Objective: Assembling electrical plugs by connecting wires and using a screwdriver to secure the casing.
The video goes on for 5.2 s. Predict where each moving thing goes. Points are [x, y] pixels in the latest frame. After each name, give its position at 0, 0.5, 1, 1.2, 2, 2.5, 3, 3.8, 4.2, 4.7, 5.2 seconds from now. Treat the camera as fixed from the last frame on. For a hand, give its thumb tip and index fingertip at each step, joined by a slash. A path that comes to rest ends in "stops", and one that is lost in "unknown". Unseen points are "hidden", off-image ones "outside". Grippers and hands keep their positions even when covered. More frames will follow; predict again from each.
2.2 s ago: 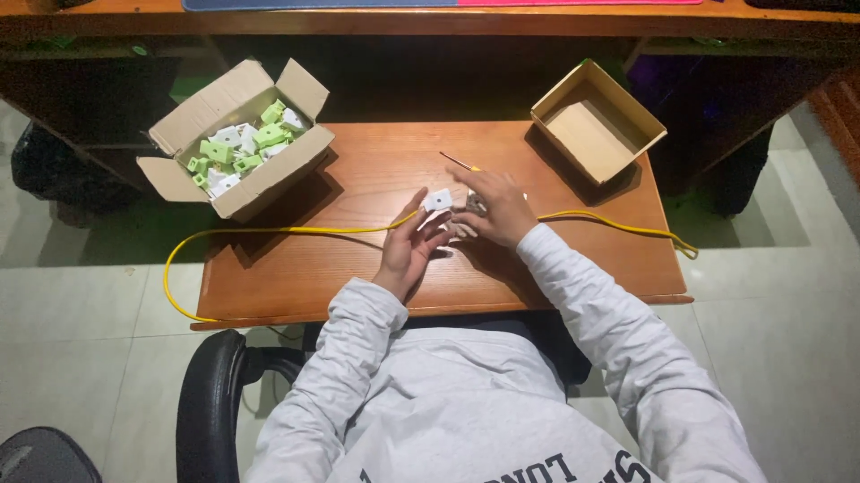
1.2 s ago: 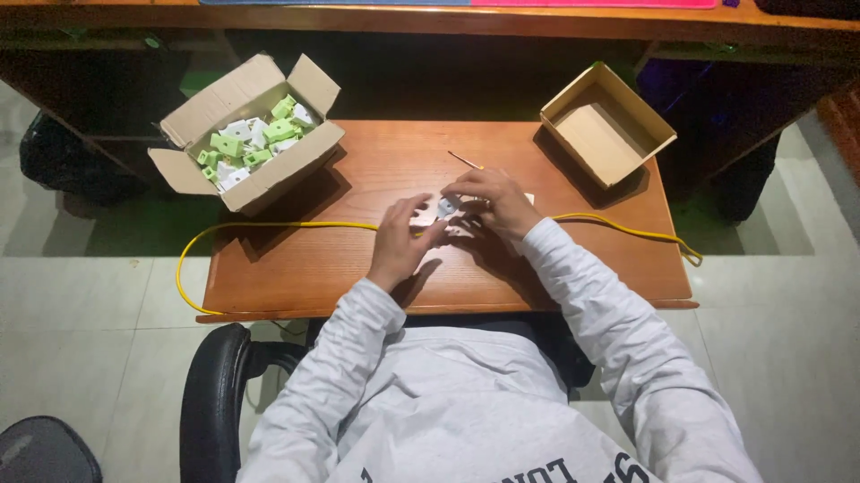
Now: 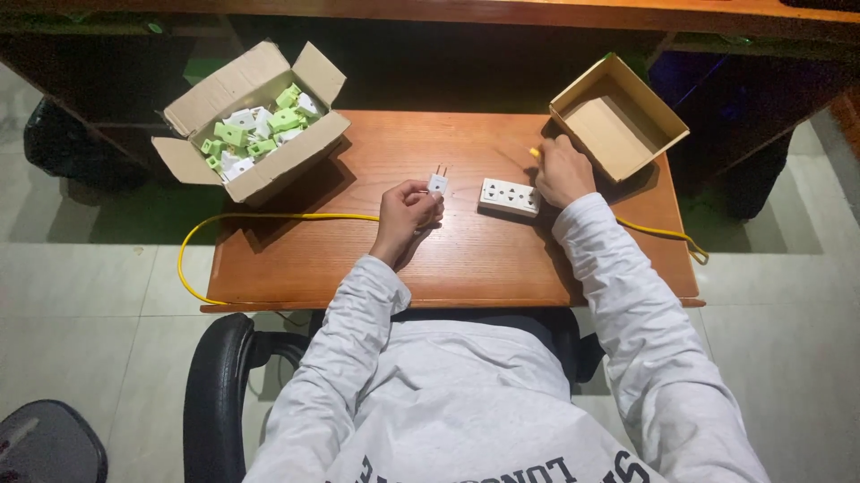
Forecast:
yellow-handled screwdriver: [536, 153] [522, 165] [472, 191] [471, 197] [470, 194] [471, 196] [471, 196] [473, 195] [474, 196] [474, 191] [473, 188]
white power strip: [509, 197] [519, 177] [534, 175] stops
right hand: [539, 160]/[543, 157] [523, 198]/[535, 173] [475, 195]/[478, 192] [473, 203]/[476, 197] [469, 188]/[473, 181] [472, 195]/[474, 190] [473, 190]/[483, 192] [463, 207]/[465, 186] [474, 195]/[470, 178] [476, 204]/[463, 167] [485, 198]/[461, 166]

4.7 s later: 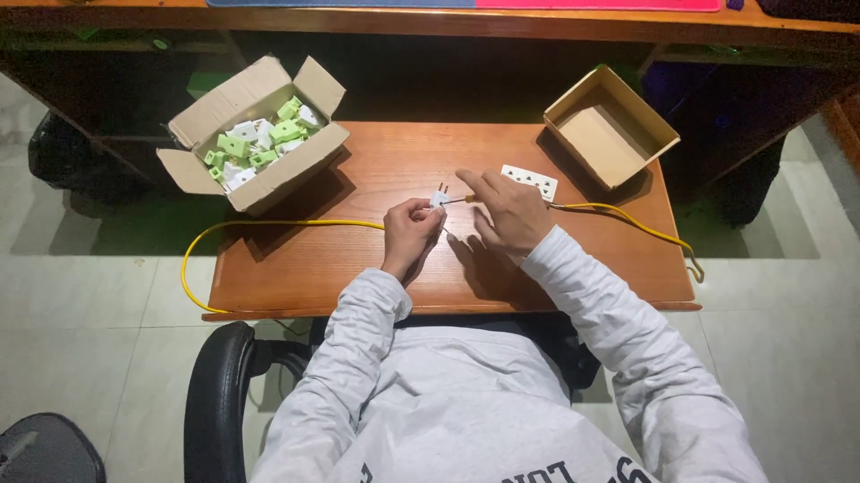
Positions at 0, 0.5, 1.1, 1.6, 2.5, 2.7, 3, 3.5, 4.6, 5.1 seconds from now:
right hand: [473, 211]/[459, 175] [481, 205]/[457, 174] [479, 210]/[456, 177] [474, 202]/[460, 178] [472, 200]/[458, 176] [464, 210]/[457, 177] [463, 207]/[455, 177] [480, 188]/[474, 167] [446, 226]/[444, 197] [445, 220]/[446, 192]

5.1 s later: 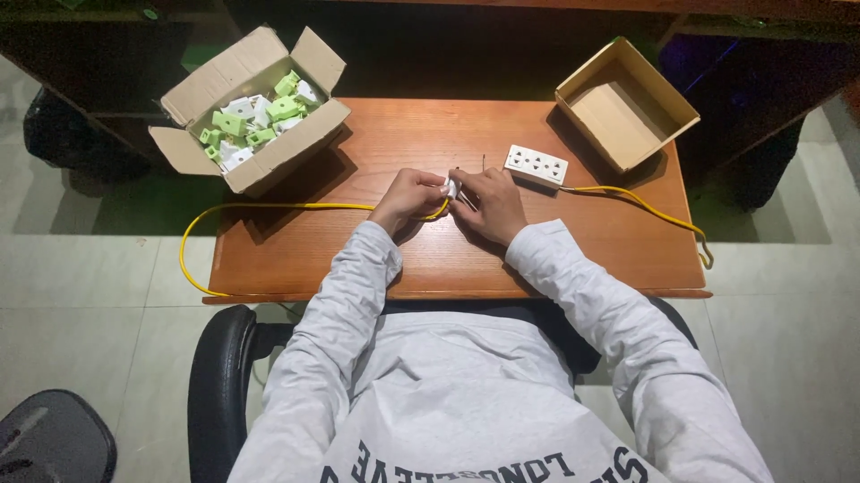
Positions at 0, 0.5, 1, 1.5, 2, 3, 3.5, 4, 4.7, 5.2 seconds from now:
yellow-handled screwdriver: [482, 168] [482, 169] [483, 169] [484, 177] [481, 176] [475, 180] [473, 184] [468, 191] stops
left hand: [449, 190]/[450, 182] [443, 184]/[444, 176] [449, 191]/[445, 170] [433, 186]/[431, 168] [439, 178]/[439, 177] [444, 190]/[439, 182] [444, 189]/[438, 183] stops
right hand: [449, 203]/[450, 174] [456, 199]/[449, 166] [459, 194]/[451, 163] [468, 194]/[464, 164] [468, 194]/[469, 181] [489, 182]/[480, 177] [482, 186]/[477, 182] [473, 189]/[469, 183] [470, 192]/[465, 185] [468, 203]/[461, 192]

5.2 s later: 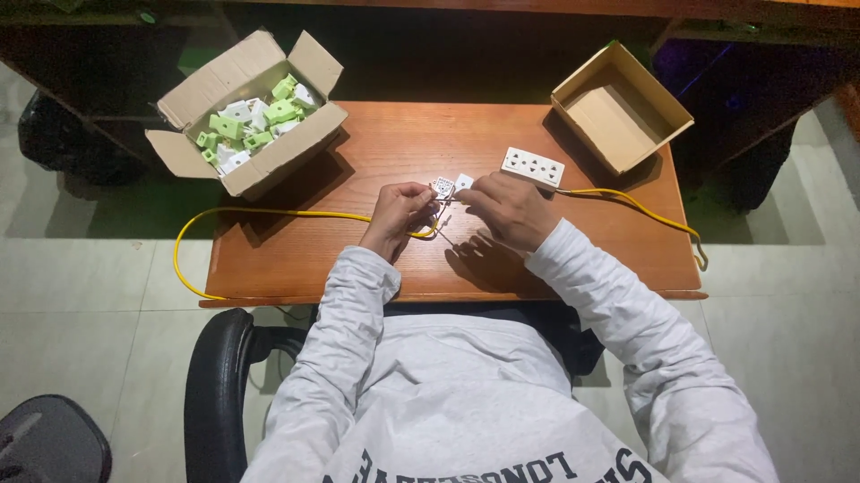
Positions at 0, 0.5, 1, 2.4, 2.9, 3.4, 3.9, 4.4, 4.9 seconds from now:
yellow-handled screwdriver: [462, 199] [464, 197] [462, 196] [469, 190] [467, 190] [466, 191] [490, 159] [480, 185] [476, 177]
metal plug pin: [431, 189] [431, 189] [433, 187] [434, 186] [433, 187] [434, 185] [434, 185] [436, 191] [450, 199]
left hand: [435, 194]/[435, 192] [435, 193]/[436, 191] [435, 190]/[438, 189] [434, 189]/[435, 188] [436, 188]/[436, 187] [435, 188]/[435, 186] [433, 187]/[435, 185] [436, 192]/[440, 192] [450, 207]/[456, 203]
right hand: [464, 205]/[458, 195] [468, 195]/[463, 185] [456, 202]/[459, 190] [475, 177]/[474, 183] [470, 193]/[456, 174] [469, 190]/[457, 175] [494, 166]/[489, 147] [475, 214]/[479, 200] [458, 209]/[451, 207]

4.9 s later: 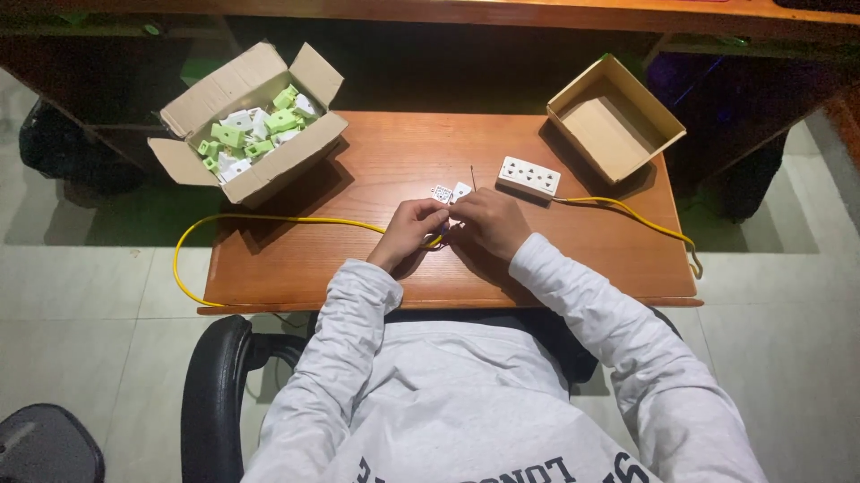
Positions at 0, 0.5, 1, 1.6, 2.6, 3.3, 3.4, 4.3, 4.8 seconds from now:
yellow-handled screwdriver: [474, 185] [473, 182] [476, 183] [471, 189] [471, 186] [478, 197] [484, 190] [463, 197] [459, 206]
left hand: [449, 215]/[454, 210] [448, 226]/[450, 204] [447, 220]/[448, 214] [441, 220]/[439, 212] [445, 212]/[445, 214] [438, 211]/[438, 204] [435, 209]/[435, 203] [430, 199]/[430, 197] [431, 197]/[432, 196]
right hand: [456, 217]/[450, 215] [465, 204]/[458, 207] [474, 217]/[468, 209] [464, 219]/[464, 214] [456, 216]/[455, 214] [482, 218]/[488, 195] [491, 202]/[493, 185] [473, 194]/[470, 193] [461, 208]/[464, 205]

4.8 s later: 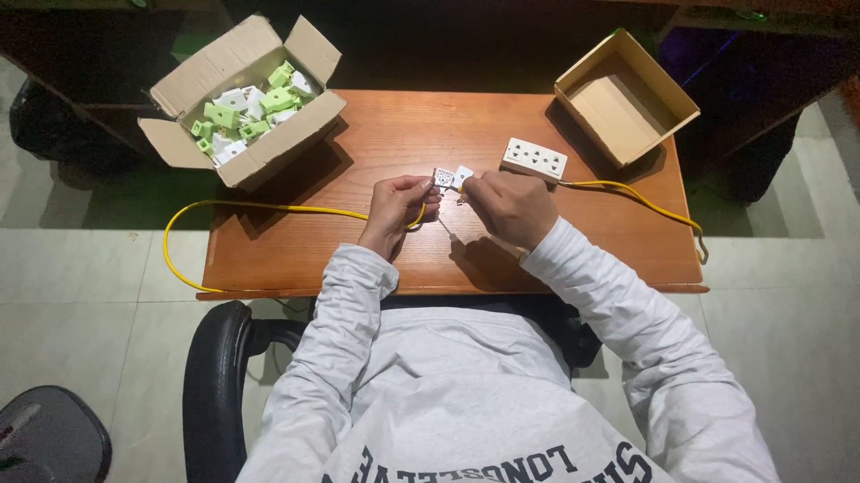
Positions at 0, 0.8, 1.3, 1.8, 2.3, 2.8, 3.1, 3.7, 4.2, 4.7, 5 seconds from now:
yellow-handled screwdriver: [462, 190] [464, 195] [462, 195] [463, 195] [470, 197] [466, 200] [467, 199] [474, 197] [467, 193] [494, 173] [492, 179]
right hand: [464, 192]/[467, 190] [462, 199]/[466, 201] [465, 195]/[455, 188] [470, 195]/[453, 181] [470, 213]/[438, 185] [457, 214]/[457, 197] [461, 205]/[452, 189] [461, 209]/[441, 193] [471, 193]/[453, 179] [493, 173]/[484, 157] [498, 197]/[503, 194]

